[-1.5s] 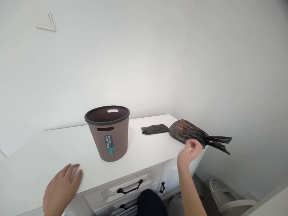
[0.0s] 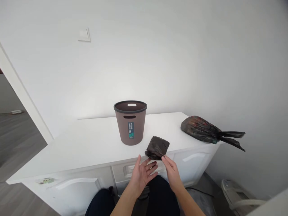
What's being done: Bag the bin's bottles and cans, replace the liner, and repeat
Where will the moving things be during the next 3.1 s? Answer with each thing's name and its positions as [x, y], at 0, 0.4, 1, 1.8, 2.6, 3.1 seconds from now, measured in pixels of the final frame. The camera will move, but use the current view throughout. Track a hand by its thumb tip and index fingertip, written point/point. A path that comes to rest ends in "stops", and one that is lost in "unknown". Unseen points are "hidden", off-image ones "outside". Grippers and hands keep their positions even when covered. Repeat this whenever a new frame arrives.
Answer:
black bin liner: [157, 148] [153, 169] [141, 178] [133, 176] [161, 186] [139, 183]
left hand: [141, 156]/[151, 159] [152, 167]/[155, 167] [127, 173]/[121, 162] unknown
right hand: [162, 158]/[157, 152] [169, 185]/[160, 181] [161, 166]/[159, 164] [160, 147]/[159, 148] [172, 168]/[162, 158] [188, 167]/[184, 146]

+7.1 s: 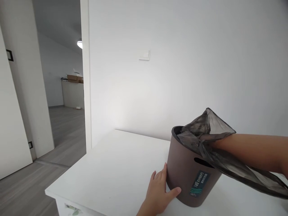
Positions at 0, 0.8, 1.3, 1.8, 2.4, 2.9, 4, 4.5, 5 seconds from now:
brown plastic waste bin: [193, 169] [198, 166] stops
black bin liner: hidden [287, 153] [217, 125] [235, 135] outside hidden [229, 151] [236, 152] [236, 152]
left hand: [179, 189]/[166, 163] [244, 124]/[221, 118] [181, 117]/[179, 116] [174, 128]/[168, 124] [193, 128]/[189, 130] [202, 168]/[201, 158] [168, 149]/[166, 150] unknown

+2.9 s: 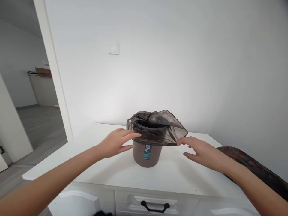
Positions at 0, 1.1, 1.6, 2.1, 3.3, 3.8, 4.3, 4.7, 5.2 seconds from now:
translucent black trash bag: [250, 167] [250, 167] [245, 161] [246, 170] outside hidden outside outside outside
clear bottle with teal cap: hidden hidden hidden hidden [237, 189] outside outside outside outside
left hand: [134, 141]/[139, 135] [130, 135]/[131, 136] unknown
right hand: [185, 150]/[179, 146] [179, 139]/[178, 134] [264, 174]/[274, 166] [234, 181]/[228, 179] outside/[281, 188] outside outside outside outside

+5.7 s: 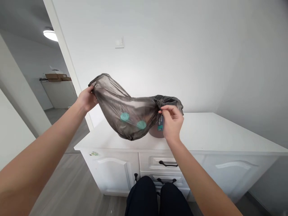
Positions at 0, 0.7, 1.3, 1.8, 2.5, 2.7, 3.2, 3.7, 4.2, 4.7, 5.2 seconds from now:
translucent black trash bag: [128, 114] [131, 141] [132, 143] [132, 151] [132, 142] stops
clear bottle with teal cap: [126, 119] [129, 147] [129, 148] [130, 148] [124, 125] [123, 120] [83, 98] [74, 133] [77, 135] [72, 129] [72, 129]
clear bottle with teal cap: [141, 125] [140, 146] [142, 147] [140, 137] [137, 123] [138, 118] [109, 104] [92, 128] [94, 129] [88, 125] [88, 125]
orange soda can: hidden hidden hidden hidden hidden hidden [128, 126] hidden hidden hidden [135, 128]
right hand: [165, 110]/[163, 109] [159, 141]/[160, 132] [156, 157]/[155, 160] [142, 158]/[141, 158] [141, 119]/[138, 114] [142, 112]/[140, 108] [111, 92]/[109, 86] [89, 117]/[86, 114] [93, 116]/[89, 113] [98, 113]/[94, 111] [146, 134]/[143, 136]

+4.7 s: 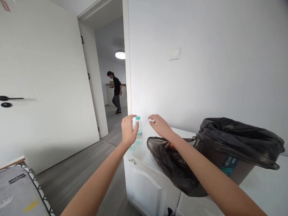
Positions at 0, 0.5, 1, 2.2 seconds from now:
orange soda can: hidden [188, 149] hidden [181, 138]
orange soda can: hidden [191, 161] [188, 157] [214, 161]
left hand: [138, 121]/[138, 116] [185, 149]/[185, 147] unknown
right hand: [151, 121]/[147, 117] [200, 161]/[194, 160] [191, 169]/[193, 156] [225, 153]/[225, 149]

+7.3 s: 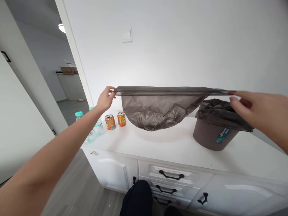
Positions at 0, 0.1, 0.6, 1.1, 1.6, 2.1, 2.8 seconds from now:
translucent black trash bag: [160, 108] [162, 106] [157, 123] [157, 135] [156, 139] [158, 135] [156, 138]
left hand: [115, 92]/[116, 89] [115, 99]/[116, 95] [117, 130]/[118, 126] [117, 144]/[118, 137] [126, 146]/[126, 131] [159, 146]/[160, 137] [139, 143]/[139, 135]

